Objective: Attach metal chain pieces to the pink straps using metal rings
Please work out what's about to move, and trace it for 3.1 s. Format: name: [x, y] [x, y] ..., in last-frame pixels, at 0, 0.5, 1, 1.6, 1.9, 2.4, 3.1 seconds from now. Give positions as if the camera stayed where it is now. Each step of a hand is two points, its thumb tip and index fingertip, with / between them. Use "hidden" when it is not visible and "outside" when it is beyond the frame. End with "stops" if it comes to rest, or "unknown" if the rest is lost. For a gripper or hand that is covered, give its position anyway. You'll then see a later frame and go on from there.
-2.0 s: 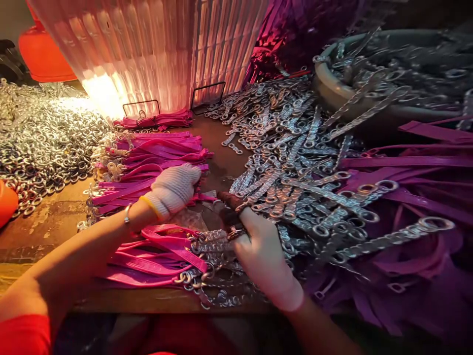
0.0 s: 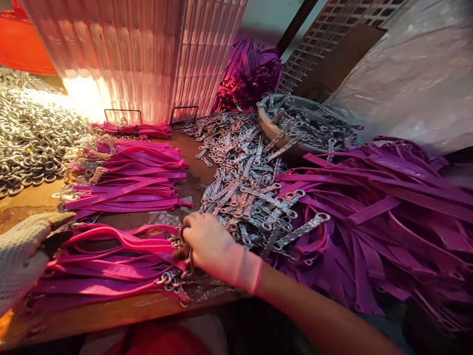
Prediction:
small ring-handled pliers: [186, 247] [210, 204] [236, 159] [174, 249] [177, 259] [191, 225] [162, 236]
handful of metal rings: hidden [143, 240] [136, 251] [134, 278] [134, 277] hidden hidden
pink strap: [122, 234] [93, 236] [93, 236] [93, 236] [93, 236] hidden hidden
pink strap: hidden hidden hidden hidden hidden [123, 196] [100, 220]
metal chain piece: hidden hidden [243, 147] [161, 247] [162, 247] [182, 218] hidden

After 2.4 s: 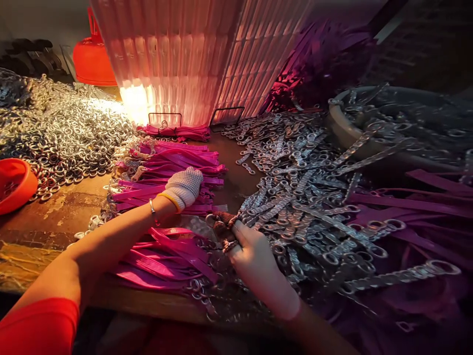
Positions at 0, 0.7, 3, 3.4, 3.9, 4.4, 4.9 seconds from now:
small ring-handled pliers: [228, 234] [195, 239] [271, 181] [199, 229] [192, 244] [231, 238] [231, 249]
handful of metal rings: hidden hidden [167, 242] [155, 260] hidden hidden hidden
pink strap: [159, 192] [139, 212] [130, 229] [130, 229] [130, 229] hidden hidden
pink strap: hidden hidden hidden hidden hidden [166, 191] [156, 189]
metal chain piece: [220, 225] hidden [225, 244] hidden hidden hidden hidden
metal chain piece: hidden hidden [262, 180] [188, 226] [185, 236] [225, 227] [222, 238]
left hand: [196, 182]/[197, 180] [187, 242]/[181, 252] [178, 236]/[184, 210] [178, 239]/[190, 224] [181, 234]/[176, 246] [212, 194]/[213, 194] [202, 204]/[200, 213]
right hand: [225, 233]/[211, 224] [203, 248]/[193, 244] [261, 184]/[253, 183] [183, 233]/[182, 221] [196, 249]/[191, 247] [231, 241]/[218, 239] [231, 253]/[209, 231]

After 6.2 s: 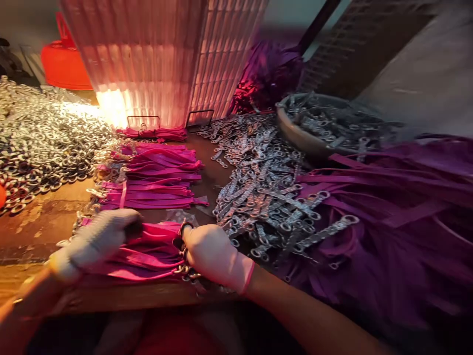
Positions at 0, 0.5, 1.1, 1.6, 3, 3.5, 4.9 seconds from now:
small ring-handled pliers: [183, 242] [249, 159] [231, 169] [194, 226] [213, 234] [201, 235] [196, 228]
handful of metal rings: hidden [125, 223] [158, 238] [157, 253] hidden hidden hidden
pink strap: [148, 230] [119, 229] [119, 229] [119, 229] hidden hidden hidden
pink strap: hidden hidden hidden hidden [148, 194] [147, 199] [148, 211]
metal chain piece: hidden hidden [225, 167] [183, 224] [206, 224] [194, 226] hidden
left hand: [131, 229]/[134, 229] [144, 202]/[154, 207] [176, 216]/[178, 218] [178, 225]/[174, 227] [182, 204]/[188, 202] [180, 215]/[181, 215] [139, 219]/[141, 222]
right hand: [193, 244]/[190, 240] [251, 166]/[249, 170] [229, 175]/[220, 174] [193, 236]/[173, 214] [221, 239]/[212, 238] [207, 241]/[188, 226] [202, 232]/[198, 230]

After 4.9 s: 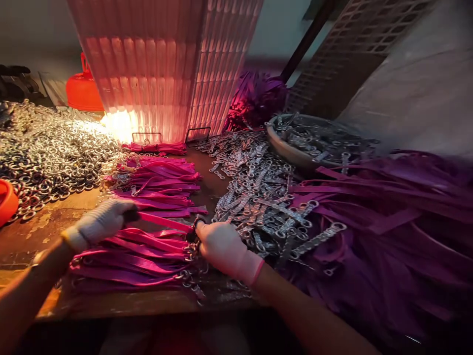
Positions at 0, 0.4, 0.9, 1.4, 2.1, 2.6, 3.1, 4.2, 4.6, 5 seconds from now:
small ring-handled pliers: [196, 236] [221, 209] [229, 209] [192, 219] [189, 217] [199, 203] [212, 233] [180, 230] [186, 233] [186, 244]
handful of metal rings: hidden [113, 247] [147, 254] [160, 244] [162, 237] [168, 219] hidden hidden hidden hidden
pink strap: [152, 218] [123, 231] [123, 231] [123, 231] [123, 231] hidden hidden hidden hidden hidden
metal chain piece: hidden hidden [223, 211] [182, 218] [181, 211] [193, 200] [206, 224] hidden hidden hidden
left hand: [143, 226]/[145, 229] [127, 218]/[136, 226] [164, 232]/[168, 227] [172, 213]/[175, 225] [181, 209]/[173, 219] [189, 191]/[182, 199] unknown
right hand: [202, 240]/[198, 238] [224, 216]/[221, 213] [232, 208]/[229, 209] [189, 224]/[180, 217] [192, 222]/[195, 224] [197, 203]/[195, 208] [219, 238]/[211, 238] [185, 233]/[176, 231] [187, 236]/[176, 226] [193, 245]/[191, 244]

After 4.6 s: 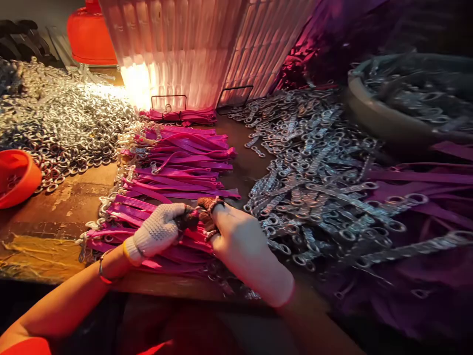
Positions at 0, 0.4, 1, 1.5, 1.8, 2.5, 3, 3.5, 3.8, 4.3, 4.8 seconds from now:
small ring-handled pliers: [211, 220] [210, 229] [222, 222] [233, 215] [220, 227] [231, 230] [252, 219] [228, 216] [222, 216] [224, 215] [228, 218]
handful of metal rings: hidden hidden [183, 231] [177, 248] [182, 251] [196, 241] hidden hidden hidden hidden hidden
pink strap: [161, 196] [159, 198] [151, 199] [151, 199] [151, 199] [151, 199] hidden hidden hidden hidden hidden
pink strap: hidden hidden hidden hidden hidden hidden [173, 180] [169, 182] [161, 186] [157, 189] [153, 193]
metal chain piece: hidden hidden hidden [229, 209] [214, 222] [234, 213] [255, 206] [228, 207] hidden hidden hidden
left hand: [192, 219]/[193, 228] [199, 226]/[201, 234] [191, 191]/[208, 205] [207, 217]/[207, 212] [211, 218]/[209, 225] [223, 209]/[209, 221] [207, 200]/[213, 200] [219, 200]/[212, 207] [220, 205]/[207, 217] [221, 205]/[207, 219] [216, 201]/[203, 220]
right hand: [214, 224]/[200, 210] [218, 232]/[215, 231] unknown

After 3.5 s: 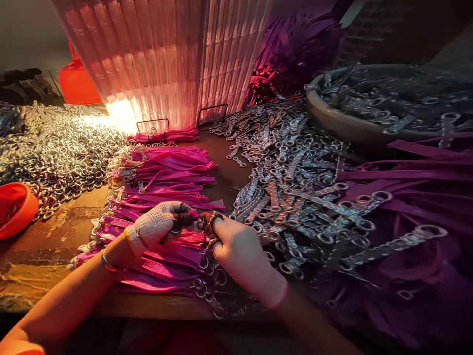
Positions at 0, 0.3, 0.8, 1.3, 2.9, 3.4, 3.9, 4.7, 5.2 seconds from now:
small ring-handled pliers: [211, 231] [206, 231] [208, 230] [211, 233] [206, 238] [294, 198] [246, 213] [206, 254] [233, 237]
pink strap: [148, 204] [140, 209] [136, 212] [133, 216] [140, 217] [132, 221] [132, 221] [132, 221] hidden
metal chain piece: [204, 223] hidden hidden hidden hidden [223, 233] [223, 233] hidden hidden
metal chain piece: hidden hidden hidden hidden hidden [288, 193] [235, 208] [197, 239] [224, 228]
left hand: [197, 216]/[194, 223] [198, 222]/[189, 234] [199, 221]/[190, 235] [195, 218]/[186, 236] [193, 237]/[202, 236] [176, 211]/[188, 215] [186, 216]/[191, 219] [196, 238]/[187, 252] unknown
right hand: [222, 238]/[211, 236] [215, 238]/[205, 235] [217, 240]/[204, 231] [218, 240]/[204, 233] [212, 244]/[212, 241] [299, 200]/[299, 205] [241, 222]/[221, 204] [211, 259]/[207, 258] [244, 242]/[234, 244]

